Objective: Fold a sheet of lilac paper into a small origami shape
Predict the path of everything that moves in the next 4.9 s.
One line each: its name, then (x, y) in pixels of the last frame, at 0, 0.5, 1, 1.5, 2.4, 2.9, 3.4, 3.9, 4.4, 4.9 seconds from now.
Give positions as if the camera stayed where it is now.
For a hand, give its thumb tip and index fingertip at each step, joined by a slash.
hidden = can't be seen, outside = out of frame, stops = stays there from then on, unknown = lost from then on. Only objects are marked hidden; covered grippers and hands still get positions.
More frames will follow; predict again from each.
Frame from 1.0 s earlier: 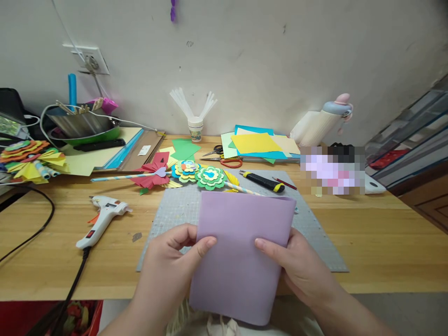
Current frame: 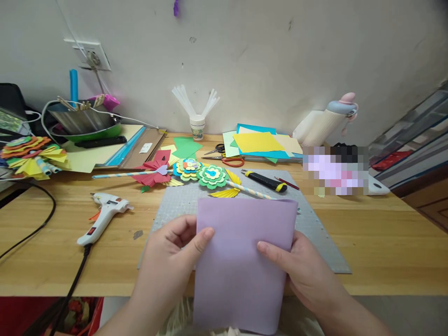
lilac paper sheet: (242, 264) (242, 266) (243, 266) (243, 266) (259, 240) (255, 241) (255, 241) (252, 240) (248, 237) (246, 240)
left hand: (214, 225)/(211, 233) (212, 219)/(214, 219) (212, 216)/(215, 215) (212, 217)/(216, 217) (192, 249)/(195, 238) (204, 273)/(214, 256) (199, 274)/(208, 260) (199, 274)/(208, 252) (202, 268)/(205, 244) (202, 271)/(207, 246)
right hand: (255, 239)/(251, 229) (254, 243)/(252, 234) (255, 244)/(252, 233) (254, 243)/(251, 234) (245, 224)/(241, 218) (240, 225)/(236, 219) (240, 226)/(237, 219) (240, 226)/(237, 218) (233, 221)/(233, 217) (225, 236)/(207, 225)

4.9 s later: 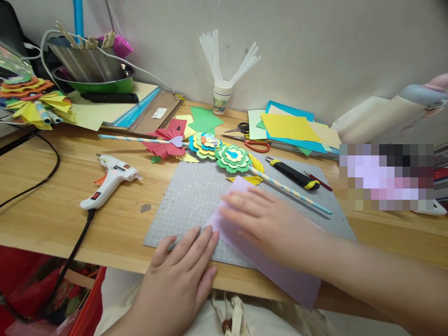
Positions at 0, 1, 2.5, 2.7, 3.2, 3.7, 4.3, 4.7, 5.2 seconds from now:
lilac paper sheet: (272, 239) (270, 233) (269, 232) (268, 232) (268, 233) (266, 235) (267, 232) (268, 228) (265, 229)
left hand: (215, 262)/(222, 236) (209, 257)/(206, 231) (210, 255)/(208, 232) (211, 255)/(209, 230) (211, 255)/(216, 235) (213, 254)/(216, 232) (206, 241)/(212, 231) stops
right hand: (243, 228)/(223, 212) (231, 253)/(211, 228) (229, 254)/(209, 228) (229, 254)/(210, 228) (234, 247)/(216, 217) (241, 234)/(229, 204) (232, 259)/(216, 223) (224, 286)/(211, 229) (256, 288)/(243, 236)

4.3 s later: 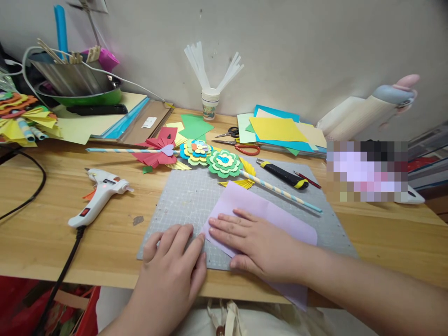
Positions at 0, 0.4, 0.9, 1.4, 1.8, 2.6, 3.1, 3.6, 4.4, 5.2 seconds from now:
lilac paper sheet: (260, 235) (261, 231) (258, 232) (259, 230) (259, 231) (255, 242) (265, 301) (247, 262) (256, 266) (257, 267)
left hand: (200, 250)/(207, 239) (200, 250)/(205, 240) (201, 250)/(205, 238) (204, 250)/(205, 239) (203, 250)/(204, 239) (209, 266)/(218, 269) (191, 262)/(181, 257) (223, 232)/(217, 231) (220, 261)/(226, 245) (217, 262)/(222, 243)
right hand: (227, 266)/(210, 230) (220, 295)/(206, 237) (254, 293)/(239, 241) (276, 282)/(257, 250) (272, 272)/(254, 248) (280, 282)/(261, 272) (339, 266)/(318, 262) (259, 201)/(253, 202) (218, 207)/(210, 191) (245, 234)/(236, 211)

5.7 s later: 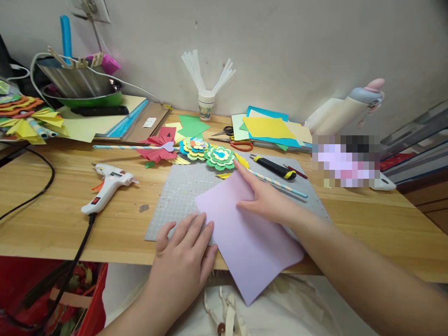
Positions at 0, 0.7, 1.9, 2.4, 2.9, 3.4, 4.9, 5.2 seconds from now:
lilac paper sheet: (246, 233) (221, 211) (220, 210) (220, 210) (221, 211) (221, 210) (225, 212) (225, 212)
left hand: (213, 242)/(216, 227) (188, 254)/(192, 234) (190, 255)/(192, 233) (190, 256)/(190, 237) (190, 257)/(191, 237) (187, 258)/(186, 235) (179, 259)/(180, 238) (181, 257)/(180, 237)
right hand: (240, 202)/(235, 160) (211, 194)/(181, 167) (208, 235)/(196, 215) (206, 236)/(196, 218) (205, 236)/(196, 221) (208, 239)/(196, 230) (201, 250)/(184, 229) (198, 249)/(183, 229)

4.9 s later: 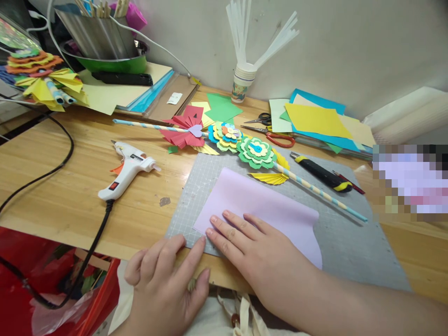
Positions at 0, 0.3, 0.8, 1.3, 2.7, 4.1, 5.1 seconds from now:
left hand: (199, 265)/(203, 243) (202, 265)/(204, 242) (201, 266)/(204, 241) (203, 265)/(205, 242) (194, 259)/(193, 236) (192, 258)/(197, 233) (192, 255)/(198, 233)
right hand: (228, 264)/(208, 233) (226, 263)/(207, 232) (225, 268)/(207, 236) (225, 268)/(207, 237) (227, 269)/(207, 238) (227, 270)/(206, 238) (222, 200)/(220, 174)

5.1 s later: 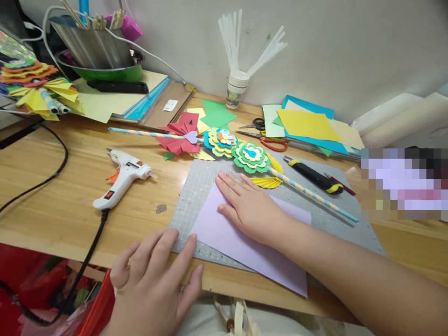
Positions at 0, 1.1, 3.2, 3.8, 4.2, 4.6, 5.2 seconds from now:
lilac paper sheet: (253, 231) (253, 229) (259, 232) (261, 232) (256, 227) (279, 234) (300, 272)
left hand: (190, 263)/(195, 240) (203, 259)/(197, 241) (277, 276)/(277, 252) (278, 280)/(284, 255) (276, 276)/(277, 267) (281, 270)/(280, 255) (243, 257)/(228, 262)
right hand: (219, 205)/(216, 180) (248, 217)/(243, 190) unknown

